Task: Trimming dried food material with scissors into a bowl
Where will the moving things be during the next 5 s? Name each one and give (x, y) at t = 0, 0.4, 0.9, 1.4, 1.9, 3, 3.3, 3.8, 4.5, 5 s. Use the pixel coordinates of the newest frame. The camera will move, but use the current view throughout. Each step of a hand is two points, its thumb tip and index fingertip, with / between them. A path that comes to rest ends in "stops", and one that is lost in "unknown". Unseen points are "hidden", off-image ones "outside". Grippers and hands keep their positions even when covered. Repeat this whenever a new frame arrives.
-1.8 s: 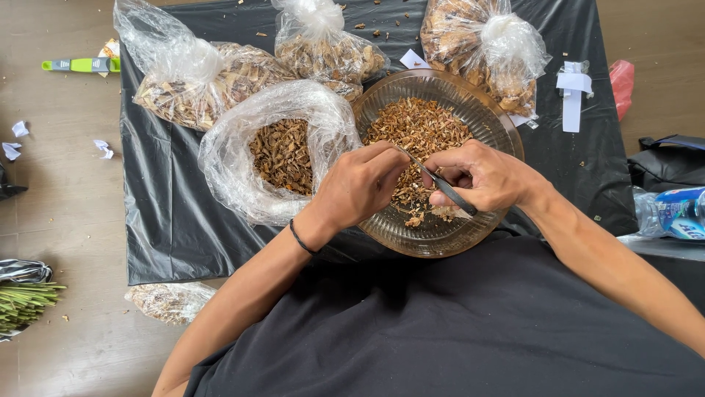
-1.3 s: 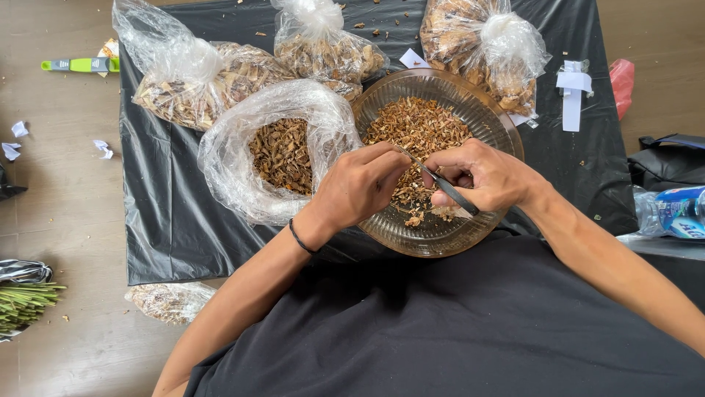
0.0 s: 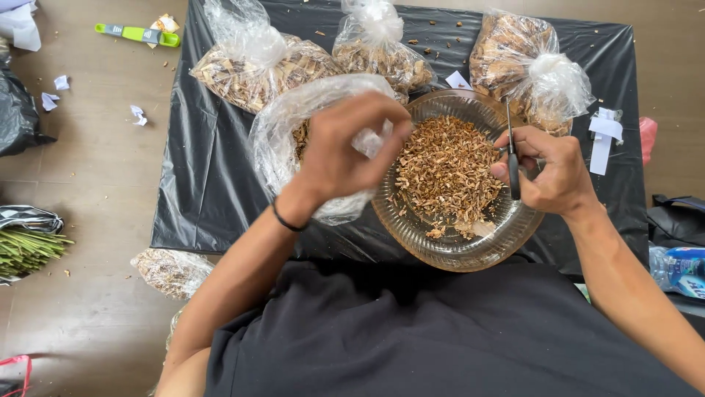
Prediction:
left hand: (405, 129)/(410, 133) (324, 124)/(331, 131) (284, 154)/(301, 143) (290, 131)/(284, 158) (285, 131)/(283, 157) (317, 141)/(326, 143) (322, 137)/(328, 149) (320, 157)/(331, 134) (324, 138)/(326, 112) (331, 152)/(325, 127)

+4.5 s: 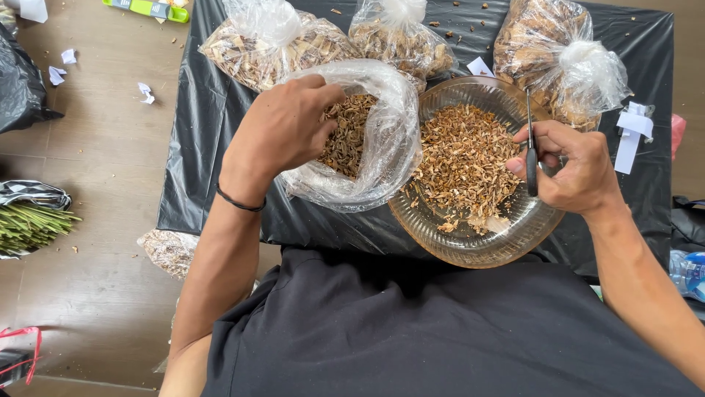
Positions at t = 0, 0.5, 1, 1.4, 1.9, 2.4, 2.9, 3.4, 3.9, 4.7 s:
left hand: (338, 125)/(340, 97) (344, 140)/(339, 114) (338, 175)/(360, 100) (341, 126)/(339, 110) (350, 164)/(367, 102) (339, 130)/(339, 109) (322, 106)/(320, 119) (316, 118)/(318, 123) (335, 115)/(330, 123) (393, 128)/(387, 135)

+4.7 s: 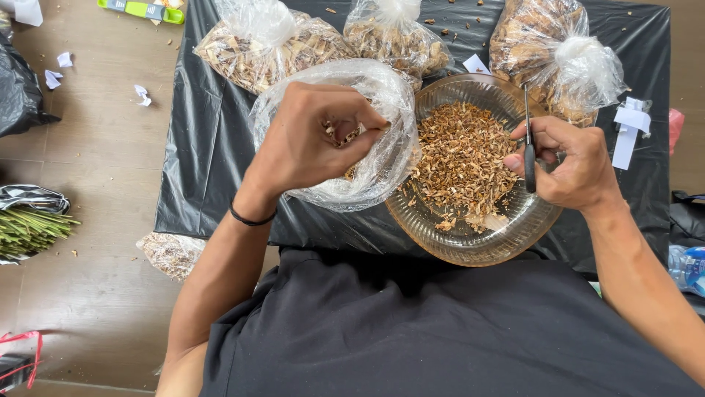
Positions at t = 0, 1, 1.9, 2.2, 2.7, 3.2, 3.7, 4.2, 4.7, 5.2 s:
black-handled scissors: (529, 150) (489, 184) (492, 188) stops
handful of dried brown pieces: (346, 132) (432, 166) (431, 171) (433, 171) hidden hidden hidden hidden hidden (435, 170)
left hand: (385, 129)/(380, 136) (458, 155)/(472, 152) (459, 159)/(466, 162) (455, 162)/(464, 166) (453, 158)/(462, 164) (455, 161)/(464, 167) (454, 159)/(460, 165) (455, 161)/(460, 171) stops
right hand: (505, 159)/(516, 146) (474, 202)/(479, 187) (475, 202)/(480, 193) (474, 204)/(480, 195) (476, 203)/(482, 195) (478, 206)/(480, 195) (483, 204)/(485, 196) (480, 211)/(483, 201) stops

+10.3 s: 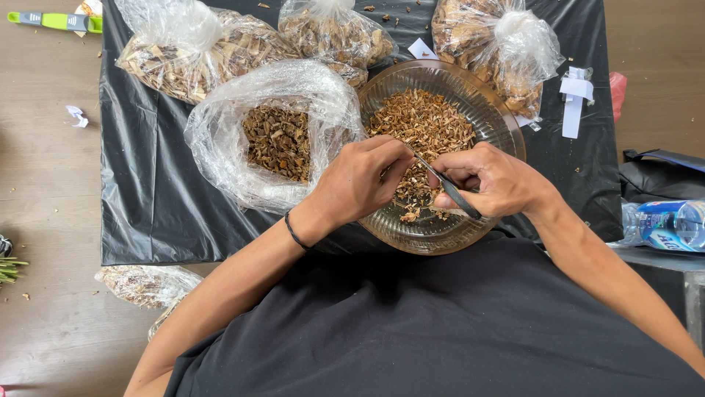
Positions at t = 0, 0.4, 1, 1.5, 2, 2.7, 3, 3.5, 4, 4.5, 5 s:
black-handled scissors: (446, 183) (450, 185) (449, 181) (451, 186) (448, 185) (460, 165) (488, 131) (476, 138) stops
left hand: (406, 157)/(408, 167) (408, 160)/(413, 172) (406, 156)/(408, 166) (409, 158)/(409, 168) (405, 160)/(409, 169) (414, 172)/(409, 163) (389, 166)/(385, 143) (265, 134)/(265, 118) (260, 110)/(279, 109) (238, 117)/(258, 120) (232, 131)/(247, 128)
right hand: (435, 201)/(430, 192) (441, 205)/(437, 193) (435, 201)/(436, 195) (442, 205)/(440, 199) (441, 204)/(440, 198) (444, 182)/(443, 164) (476, 138)/(474, 124) (462, 146)/(463, 128) stops

